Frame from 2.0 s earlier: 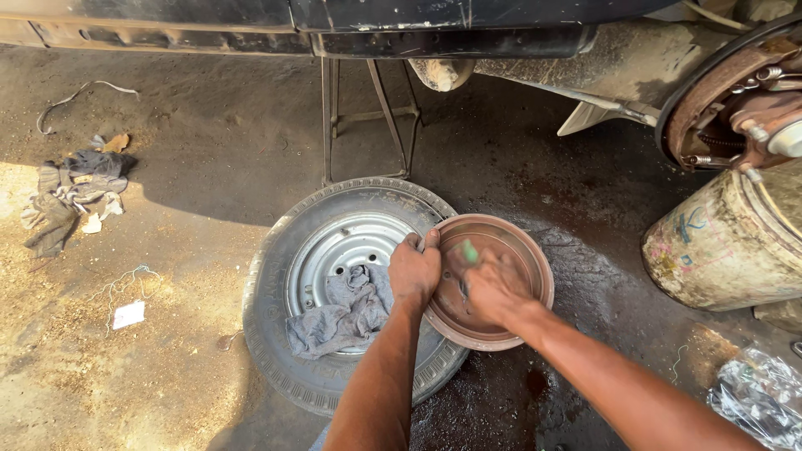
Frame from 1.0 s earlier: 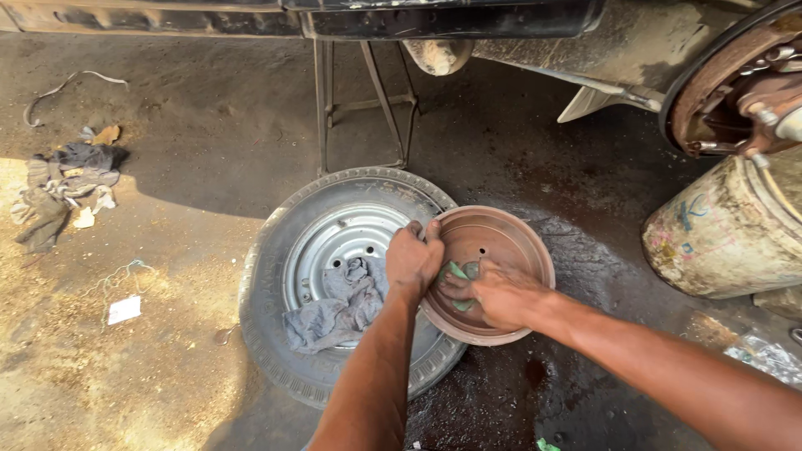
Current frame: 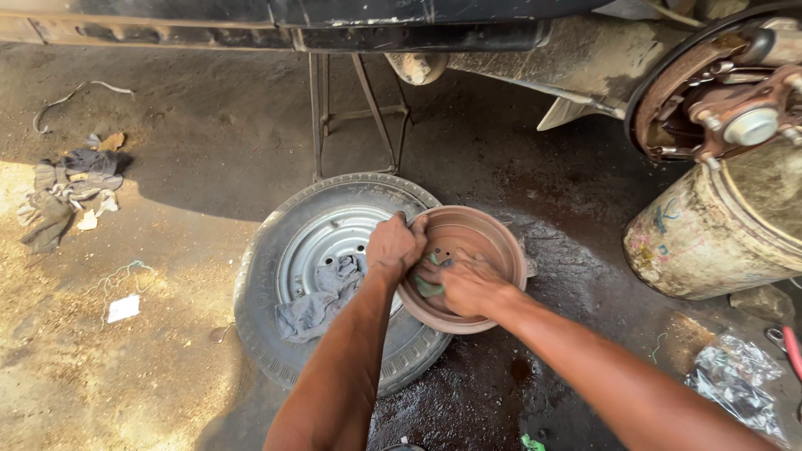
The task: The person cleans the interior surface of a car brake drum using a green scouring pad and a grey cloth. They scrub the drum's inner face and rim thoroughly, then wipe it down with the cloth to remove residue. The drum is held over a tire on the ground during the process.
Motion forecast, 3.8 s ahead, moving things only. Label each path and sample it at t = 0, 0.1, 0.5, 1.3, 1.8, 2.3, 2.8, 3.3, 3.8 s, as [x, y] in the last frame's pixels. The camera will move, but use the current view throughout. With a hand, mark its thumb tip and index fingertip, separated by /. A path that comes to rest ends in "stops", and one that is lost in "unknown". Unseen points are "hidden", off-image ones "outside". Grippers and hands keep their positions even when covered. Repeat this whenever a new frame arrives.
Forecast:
green and red scouring pad: [430, 278] [423, 273] [424, 288] [443, 303] [422, 287] [432, 292] [426, 288] [423, 284] [428, 293]
left hand: [424, 216]/[404, 225] [432, 218]/[408, 222] [432, 217]/[398, 236] [408, 240]/[394, 232] [436, 215]/[416, 206] [403, 229]/[397, 239] [413, 228]/[405, 234] [415, 224]/[405, 232] [420, 226]/[405, 228]
right hand: [448, 297]/[422, 275] [449, 296]/[423, 280] [439, 300]/[412, 287] [477, 307]/[445, 315] [440, 303]/[422, 290] [471, 305]/[444, 298] [465, 304]/[423, 300] [467, 303]/[426, 299] [462, 299]/[422, 297]

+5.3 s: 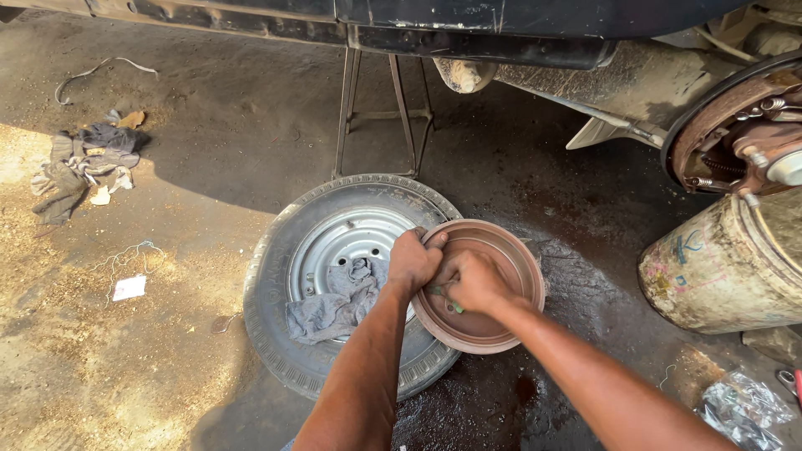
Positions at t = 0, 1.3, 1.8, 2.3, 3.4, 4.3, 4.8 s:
green and red scouring pad: [450, 299] [481, 315] [455, 285] [448, 271] [448, 291] [453, 298] [434, 293]
left hand: [444, 238]/[431, 241] [443, 237]/[426, 238] [443, 232]/[427, 236] [427, 221]/[432, 238] [436, 227]/[431, 242] stops
right hand: [450, 292]/[443, 288] [471, 298]/[461, 300] [449, 295]/[451, 286] [448, 257]/[456, 265] [444, 278]/[448, 269] [435, 288]/[441, 278] [436, 286]/[433, 275]

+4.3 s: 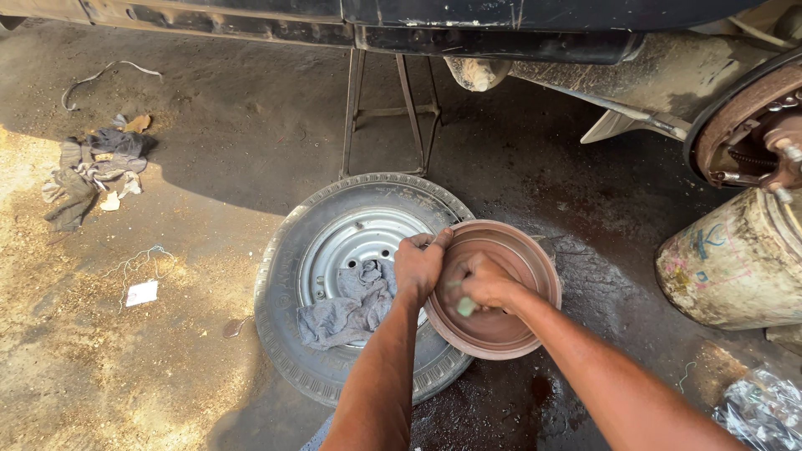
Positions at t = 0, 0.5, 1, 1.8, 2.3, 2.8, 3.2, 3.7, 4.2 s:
green and red scouring pad: [465, 302] [445, 297] [453, 288] [447, 288] [462, 267] [455, 268] [469, 322] [478, 304] [450, 297]
right hand: [446, 292]/[452, 281] [447, 291]/[443, 279] [451, 279]/[460, 274] [455, 306]/[457, 294] [472, 287]/[466, 270] [449, 275]/[450, 271] [474, 315]/[461, 314] [474, 305]/[475, 303] [452, 290]/[448, 285]

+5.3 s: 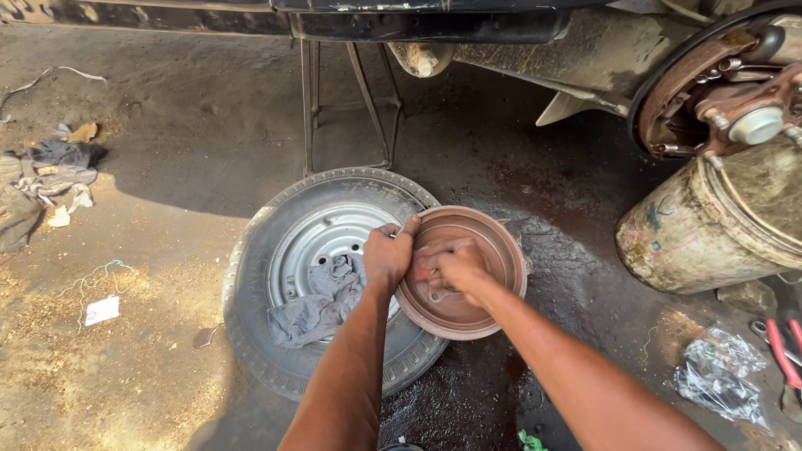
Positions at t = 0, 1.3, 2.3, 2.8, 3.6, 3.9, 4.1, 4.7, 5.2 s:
green and red scouring pad: [424, 268] [461, 300] [429, 251] [424, 246] [417, 254] [426, 276] [405, 265] [418, 246] [415, 262]
left hand: [417, 218]/[404, 234] [416, 225]/[402, 247] [408, 228]/[403, 250] [405, 226]/[396, 247] [366, 213]/[371, 240] [389, 228]/[384, 241] stops
right hand: [426, 273]/[420, 268] [447, 290]/[444, 290] [434, 239]/[432, 236] [430, 237]/[431, 236] [415, 246]/[415, 245] [429, 260]/[419, 260] [415, 259]/[410, 252] [417, 244]/[420, 245] [413, 257]/[413, 253]

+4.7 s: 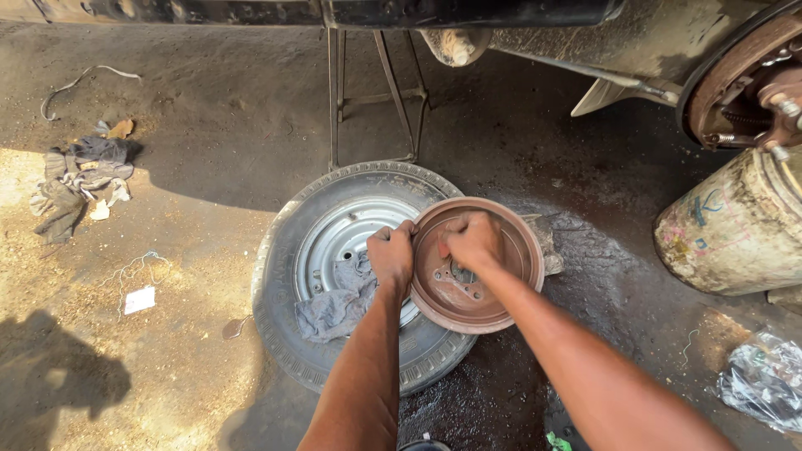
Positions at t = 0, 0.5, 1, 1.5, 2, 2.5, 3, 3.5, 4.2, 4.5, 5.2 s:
green and red scouring pad: [444, 247] [440, 263] [441, 258] [452, 240] [434, 273] [453, 257] [445, 245] [427, 279] [433, 277] [436, 266] [445, 239]
left hand: [411, 226]/[408, 246] [412, 228]/[409, 246] [411, 226]/[407, 247] [416, 219]/[404, 248] [417, 213]/[394, 228] [410, 259]/[402, 291] [410, 247]/[405, 251] [412, 241]/[400, 251] [414, 239]/[403, 249] [417, 237]/[404, 248] [425, 301]/[414, 308]
right hand: [443, 244]/[446, 245] [438, 257]/[438, 254] [437, 251]/[444, 247] [442, 244]/[449, 246] [431, 262]/[435, 258] [451, 246]/[450, 247] [447, 240]/[445, 239] [426, 275]/[425, 276] [435, 258]/[439, 256] [436, 251]/[446, 248] [451, 246]/[450, 239]

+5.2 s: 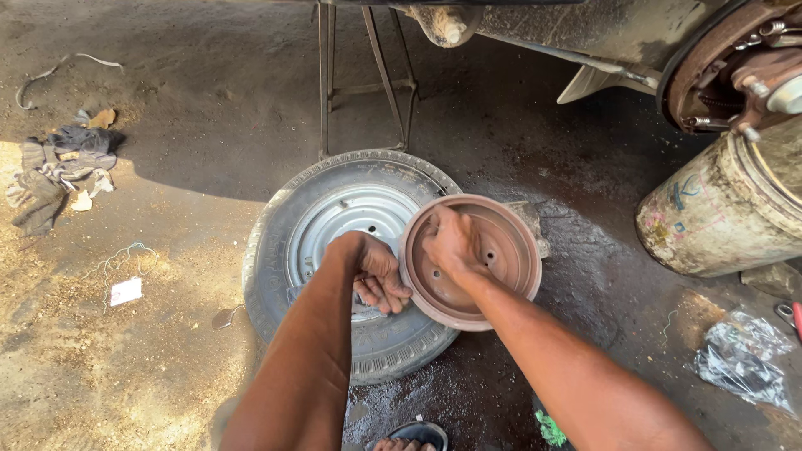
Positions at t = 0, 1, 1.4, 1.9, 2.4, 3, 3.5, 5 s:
green and red scouring pad: [431, 231] [440, 252] [450, 231] [426, 257] [463, 233] [439, 223] [418, 185] hidden
grey cloth: [358, 298] [358, 298] [358, 298] [358, 298] [358, 298] [343, 304] [316, 234] [484, 282]
left hand: [412, 291]/[402, 298] [420, 234]/[404, 240] [419, 235]/[405, 238] [418, 233]/[408, 238] [420, 235]/[410, 239] [370, 289]/[345, 274] [321, 181]/[328, 184] [422, 207]/[418, 224]
right hand: [437, 238]/[435, 231] [446, 241]/[445, 242] [446, 233]/[447, 232] [429, 242]/[431, 242] [456, 239]/[461, 232] [442, 214]/[440, 213] [423, 184]/[423, 179] [468, 273]/[453, 255]

